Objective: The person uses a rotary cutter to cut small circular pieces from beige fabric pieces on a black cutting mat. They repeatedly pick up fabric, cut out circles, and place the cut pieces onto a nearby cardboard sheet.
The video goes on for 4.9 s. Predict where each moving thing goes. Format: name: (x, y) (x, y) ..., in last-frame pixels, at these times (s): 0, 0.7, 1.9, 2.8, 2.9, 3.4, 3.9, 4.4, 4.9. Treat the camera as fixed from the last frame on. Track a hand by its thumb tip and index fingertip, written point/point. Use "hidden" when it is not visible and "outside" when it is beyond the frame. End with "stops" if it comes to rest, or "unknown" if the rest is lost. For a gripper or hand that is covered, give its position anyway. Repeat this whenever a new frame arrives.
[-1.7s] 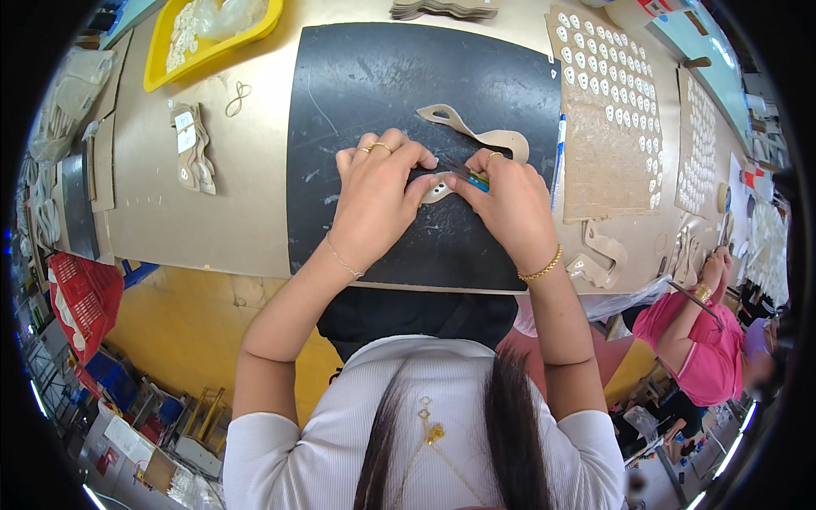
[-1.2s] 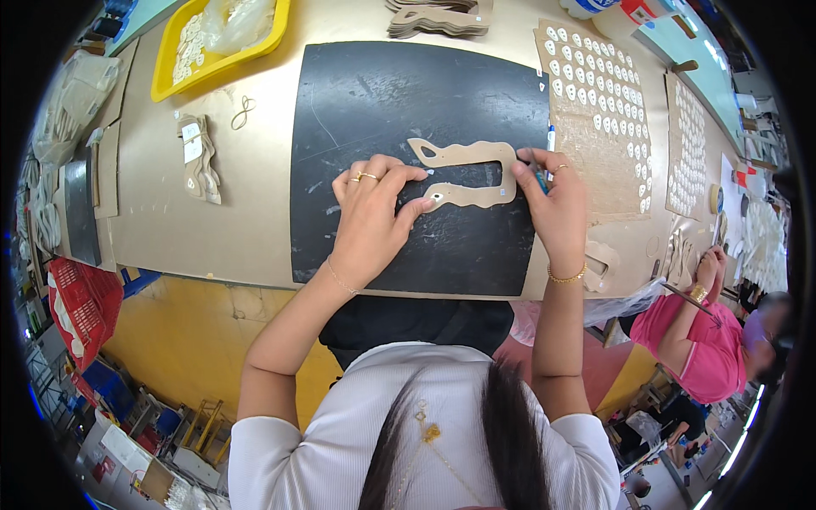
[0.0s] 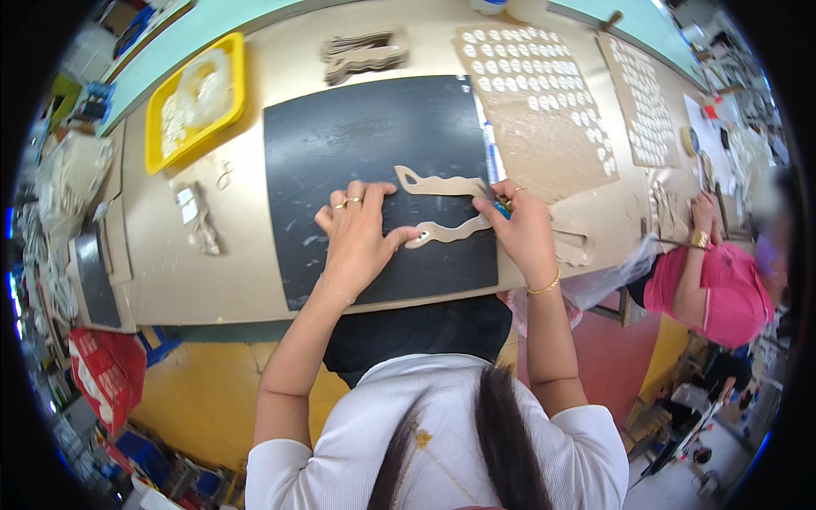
thread snips with blue-green handle: (497, 203) (604, 245) (606, 169) (591, 181) (603, 174) (609, 175) (606, 173) (589, 182) (435, 229)
beige U-shaped fabric piece: (455, 208) (569, 241) stops
small white two-hole patch: (609, 168) (609, 168) (609, 168) (609, 168) (609, 168) (609, 168) (602, 173) (578, 176) (401, 219)
left hand: (408, 230)/(387, 189) (407, 222)/(390, 195) (506, 246)/(514, 228) (504, 243)/(513, 228) (504, 241)/(514, 224) (505, 241)/(514, 226) (504, 243)/(511, 229) (506, 242)/(514, 228) (433, 285)/(434, 270)
right hand: (475, 201)/(490, 195) (588, 238)/(594, 236) (616, 166)/(612, 166) (594, 187)/(595, 188) (602, 181)/(606, 177) (613, 181)/(615, 175) (612, 178)/(612, 172) (592, 189)/(595, 185) (421, 231)/(433, 228)

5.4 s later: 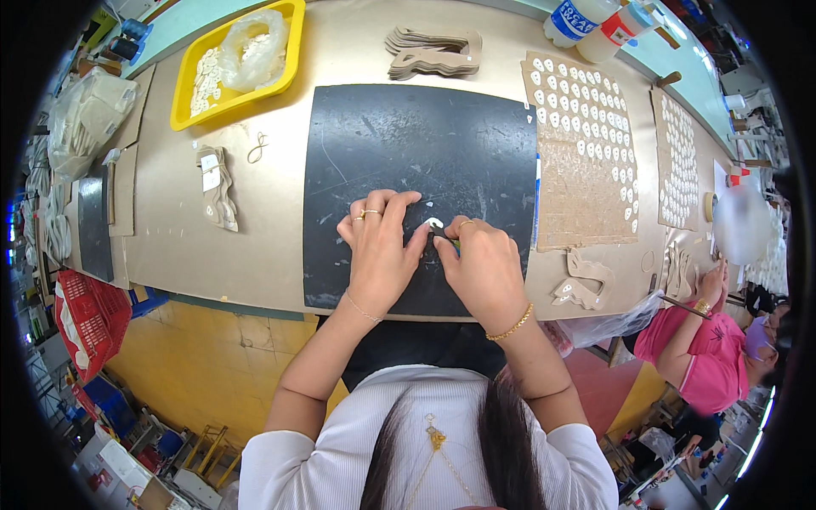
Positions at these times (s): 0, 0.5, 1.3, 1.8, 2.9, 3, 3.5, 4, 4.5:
thread snips with blue-green handle: (446, 238) (507, 104) (466, 74) (478, 206) (475, 224) (473, 224) stops
beige U-shaped fabric piece: (436, 52) (436, 52) (446, 48) (465, 186) (470, 196) stops
left hand: (421, 229)/(414, 196) (418, 228)/(410, 197) (413, 223)/(409, 203) (407, 253)/(408, 234) (409, 264)/(426, 234) (407, 264)/(425, 234) (405, 263)/(420, 235) (411, 264)/(420, 234) (415, 266)/(423, 238)
right hand: (441, 240)/(452, 235) (484, 107)/(493, 97) (440, 77)/(450, 67) (449, 220)/(466, 214) (448, 226)/(467, 224) stops

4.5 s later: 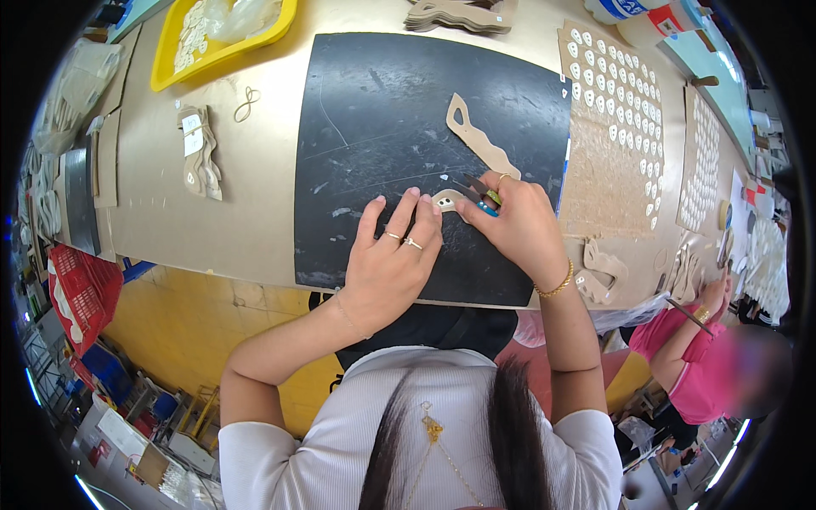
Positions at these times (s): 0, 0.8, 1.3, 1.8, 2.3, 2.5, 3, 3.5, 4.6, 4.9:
thread snips with blue-green handle: (483, 196) (482, 187) (488, 182) (483, 182) (479, 179) (476, 179) (480, 177) (481, 174) (474, 178) (479, 173)
beige U-shaped fabric piece: (488, 166) (486, 159) (486, 149) (481, 147) stops
left hand: (421, 243)/(433, 212) (421, 242)/(437, 211) (422, 239)/(445, 209) (414, 242)/(441, 206) (426, 238)/(437, 206) (425, 236)/(437, 205) (430, 228)/(440, 198) (424, 222)/(441, 198) (435, 195)/(431, 181) (436, 197)/(437, 182)
right hand: (457, 204)/(477, 194) (460, 201)/(486, 195) (463, 190)/(480, 178) stops

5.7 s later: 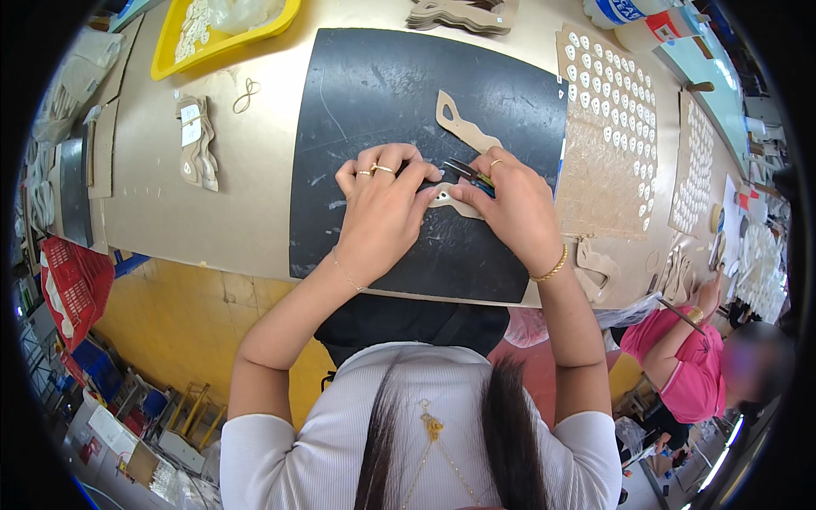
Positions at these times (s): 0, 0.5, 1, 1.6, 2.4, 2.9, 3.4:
thread snips with blue-green handle: (472, 176) (570, 177) (522, 181) (540, 233) (616, 285) (647, 230) (643, 223)
beige U-shaped fabric piece: (479, 142) (492, 161) (495, 164) (512, 216) (594, 276) stops
small white two-hole patch: (442, 195) (442, 195) (448, 220) (455, 251) (570, 279) stops
left hand: (428, 192)/(430, 177) (422, 196)/(430, 178) (428, 217)/(442, 189) (443, 259)/(453, 230) (427, 240)/(453, 212) (514, 263)/(538, 249) (524, 259)/(541, 242)
right hand: (454, 192)/(472, 173) (531, 159)/(543, 159) (500, 180)/(520, 171) (518, 225)/(523, 219) (607, 271)/(606, 270) (644, 237)/(649, 231) (652, 229)/(650, 228)

